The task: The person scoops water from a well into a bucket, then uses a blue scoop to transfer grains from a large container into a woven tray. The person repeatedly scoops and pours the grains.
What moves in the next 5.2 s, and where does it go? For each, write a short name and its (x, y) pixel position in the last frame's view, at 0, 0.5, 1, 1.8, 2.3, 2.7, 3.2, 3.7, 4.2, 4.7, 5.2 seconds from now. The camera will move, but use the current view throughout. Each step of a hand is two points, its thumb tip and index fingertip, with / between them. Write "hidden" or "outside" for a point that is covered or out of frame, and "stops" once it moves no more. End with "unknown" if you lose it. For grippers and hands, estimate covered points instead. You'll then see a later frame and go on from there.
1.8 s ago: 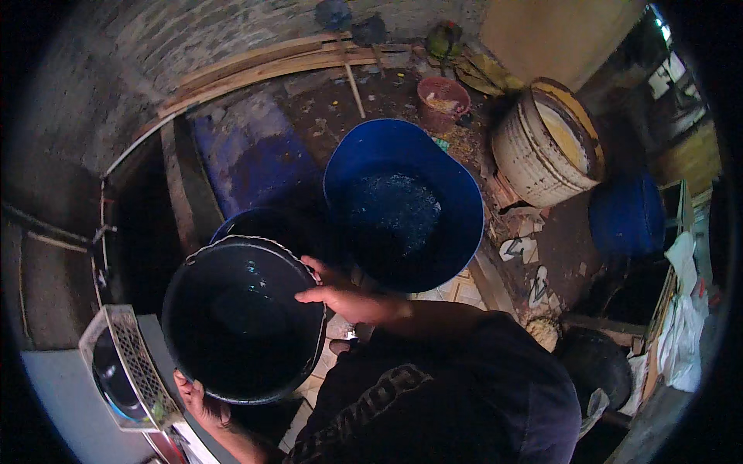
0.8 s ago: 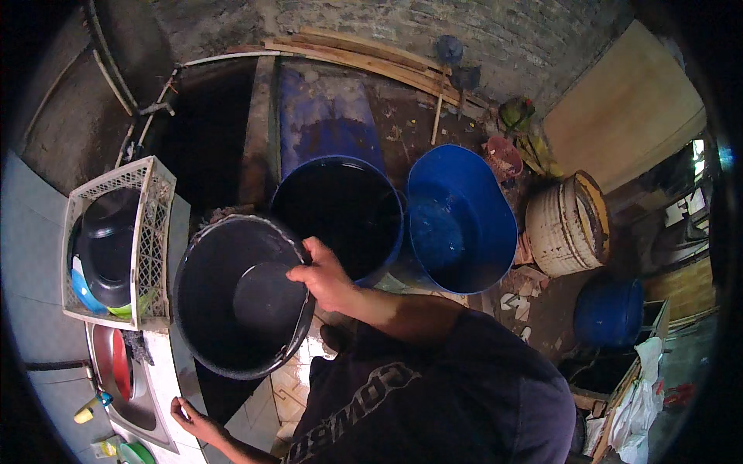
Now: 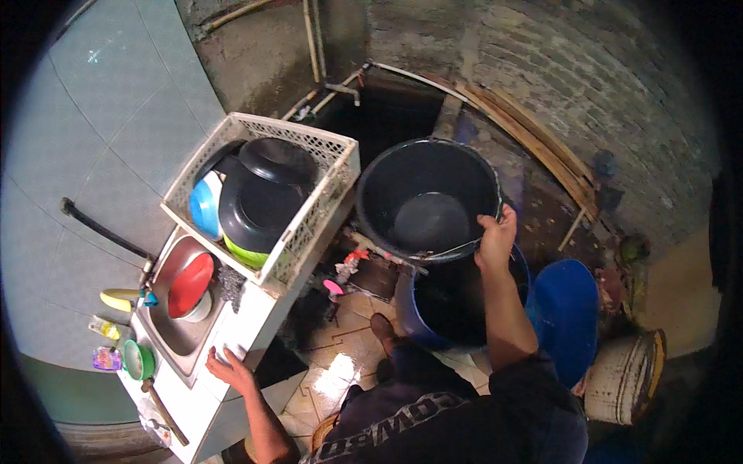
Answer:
black plastic bucket: (430, 203) (392, 139) (365, 168) (367, 184) (352, 181) (383, 148) (470, 170) (575, 336) (600, 364) (636, 349) (627, 270)
left hand: (224, 351)/(212, 350) (203, 359)/(193, 368) (209, 378)/(195, 384) (206, 368)/(188, 369) (211, 367)/(194, 368) (218, 357)/(198, 358) (210, 344)/(195, 349) (204, 333)/(193, 339) (201, 334)/(188, 343) (207, 335)/(190, 345) (212, 337)/(194, 346)
right hand: (481, 216)/(493, 201) (414, 151)/(426, 140) (376, 172)/(379, 165) (364, 194)/(364, 191) (372, 187)/(375, 182) (409, 163)/(413, 162) (514, 208)/(520, 203) (602, 358)/(605, 357) (616, 377)/(626, 377) (631, 374)/(641, 370) (641, 305)/(646, 305)

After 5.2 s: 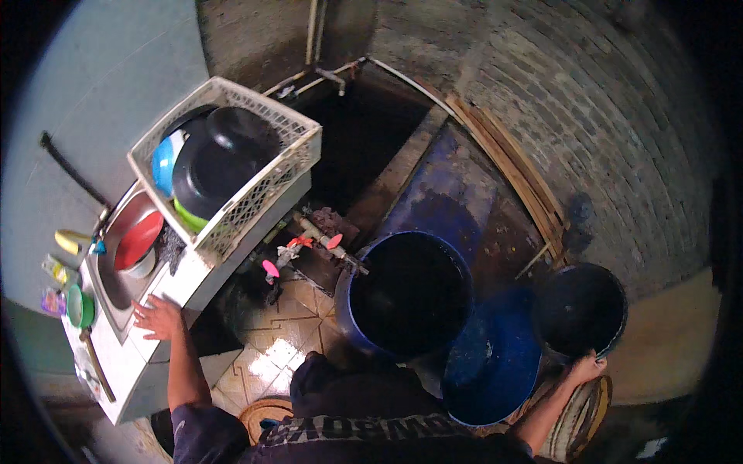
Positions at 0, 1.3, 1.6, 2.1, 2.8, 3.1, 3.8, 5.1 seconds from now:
black plastic bucket: (578, 311) (382, 192) (380, 189) (388, 183) stops
smaller light woven tray: (273, 422) (273, 422) (273, 422) (273, 422) (273, 422) (273, 422) (273, 422) (306, 452)
blue plastic scoop: (268, 427) (268, 427) (268, 427) (268, 427) (268, 427) (268, 427) (268, 427) (314, 438)
left hand: (148, 296)/(130, 302) (151, 300)/(132, 303) (153, 299)/(133, 302) (155, 295)/(133, 302) (307, 428)/(305, 430) outside (375, 442)/(369, 450) (340, 460)/(346, 456)
right hand: (589, 348)/(594, 349) (404, 211)/(403, 212) (406, 202)/(402, 209) (421, 217)/(429, 221) (352, 326)/(354, 309) (308, 386)/(304, 374) (307, 402)/(309, 400) (306, 417)/(304, 419)

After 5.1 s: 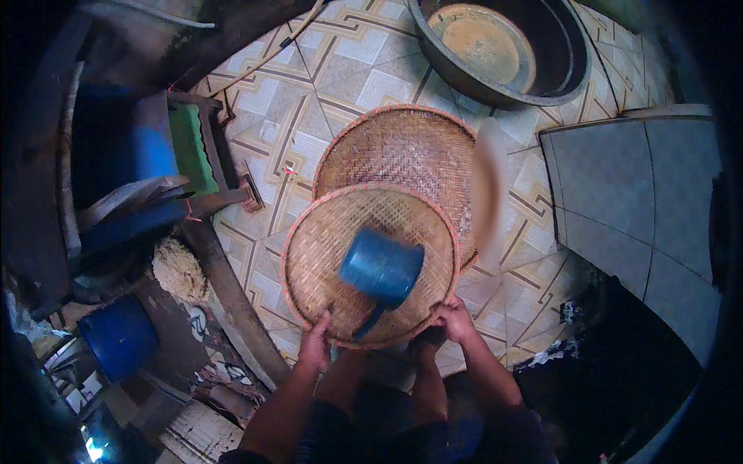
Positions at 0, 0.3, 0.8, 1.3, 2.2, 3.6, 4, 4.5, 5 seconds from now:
smaller light woven tray: (370, 266) (346, 296) (312, 351) (284, 375) (245, 314) (290, 416) (312, 420) (322, 438) outside
larger dark woven tray: (401, 174) (401, 174) (403, 196) (474, 280) (469, 349) (342, 348) (342, 384) stops
blue plastic scoop: (381, 269) (342, 300) (309, 355) (302, 351) (272, 196) (366, 291) (394, 317) (393, 366) outside
left hand: (325, 318)/(322, 312) (315, 352)/(324, 350) (283, 395)/(294, 396) (267, 429)/(270, 415) (192, 385)/(205, 367) (154, 447)/(167, 440) (169, 446)/(184, 442) outside/(207, 461) outside
right hand: (436, 307)/(433, 296) (453, 296)/(445, 290) (437, 275)/(439, 270) (486, 353)/(478, 348) (436, 423)/(428, 412) (295, 413)/(290, 401) (269, 447)/(276, 438) outside outside

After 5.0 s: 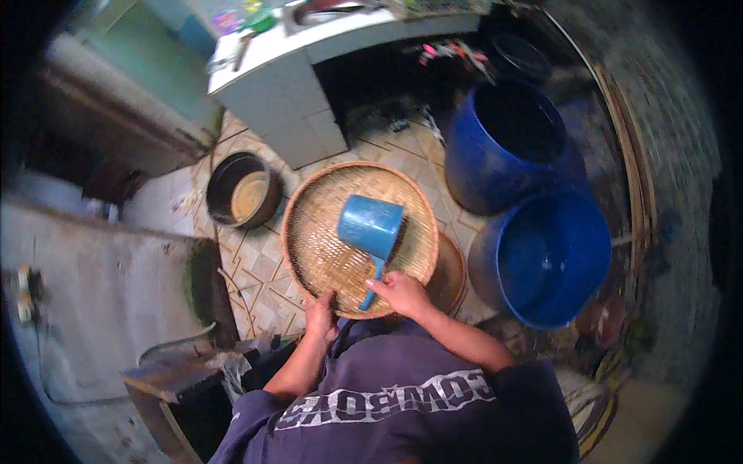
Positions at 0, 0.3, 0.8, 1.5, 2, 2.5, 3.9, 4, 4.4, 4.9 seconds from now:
smaller light woven tray: (360, 240) (350, 234) (176, 256) (163, 439) hidden hidden hidden hidden hidden hidden
blue plastic scoop: (371, 227) (365, 208) (444, 155) (462, 236) (511, 328) (515, 388) (556, 427) (561, 417) (559, 427) (526, 435)
left hand: (332, 291)/(332, 283) (332, 293)/(328, 283) (228, 337)/(219, 319) (157, 449)/(152, 436) (149, 260)/(143, 265) (342, 244)/(323, 237) (427, 376)/(433, 356) (424, 379)/(430, 359) (419, 393)/(434, 372) (394, 403)/(424, 387)
right hand: (374, 282)/(388, 285) (382, 258)/(386, 265) (462, 195)/(464, 201) (458, 263)/(459, 267) (497, 345)/(496, 346) (484, 405)/(492, 403) (546, 418)/(545, 419) (547, 413)/(548, 412) (541, 441)/(549, 437) (511, 432)/(510, 431)

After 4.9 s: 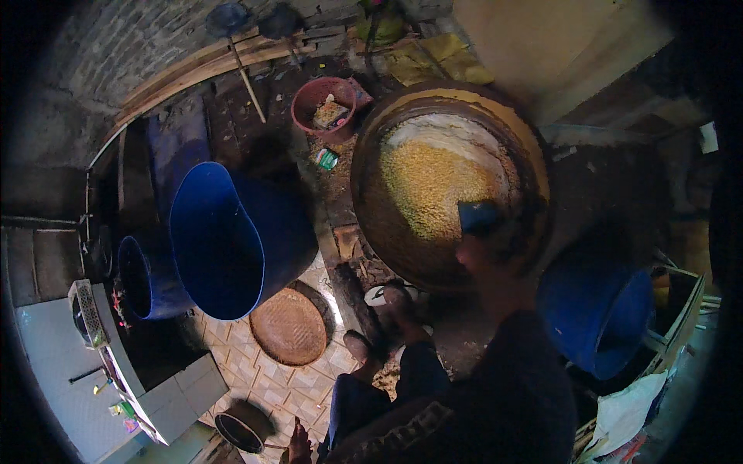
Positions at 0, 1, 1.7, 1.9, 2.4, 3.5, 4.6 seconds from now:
blue plastic scoop: (478, 218) (406, 209) (435, 204) (430, 201) (328, 275) (259, 330) (239, 255)
left hand: (309, 437)/(298, 416) (298, 424)/(289, 413) (316, 438)/(303, 419) (331, 437)/(310, 422) (343, 442)/(343, 434) outside/(382, 460) (375, 446)/(377, 439)
right hand: (462, 248)/(463, 246) (429, 246)/(432, 250) (460, 254)/(460, 257) (463, 256)/(463, 257) (390, 321)/(383, 298) (283, 344)/(274, 333) (296, 318)/(288, 284)

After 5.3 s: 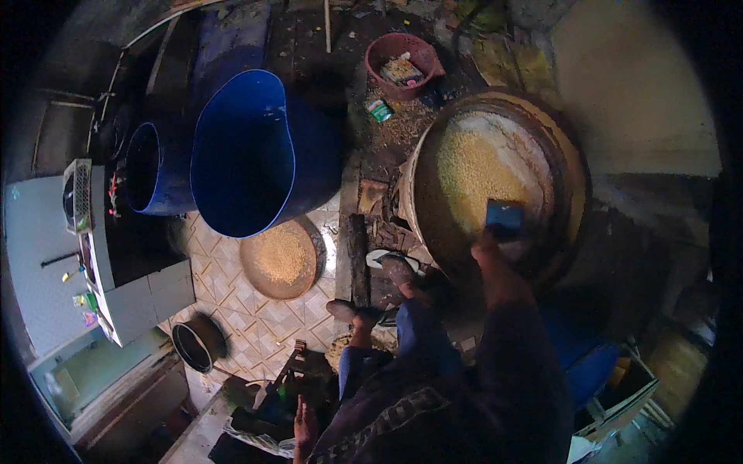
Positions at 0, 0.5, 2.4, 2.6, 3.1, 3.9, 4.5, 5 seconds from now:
blue plastic scoop: (504, 219) (467, 212) (268, 266) (259, 263) (204, 263) (274, 193) (516, 231) (456, 217)
left hand: (311, 410)/(303, 395) (318, 413)/(315, 400) (339, 415)/(341, 409) (345, 421)/(349, 417) (337, 422)/(343, 417) (327, 405)/(327, 399) (307, 404)/(296, 391) (315, 414)/(309, 399)
right hand: (476, 243)/(480, 239) (446, 229)/(446, 226) (299, 280)/(296, 273) (282, 271)/(281, 263) (238, 275)/(228, 266) (322, 271)/(323, 232) (485, 256)/(489, 251) (433, 236)/(434, 234)

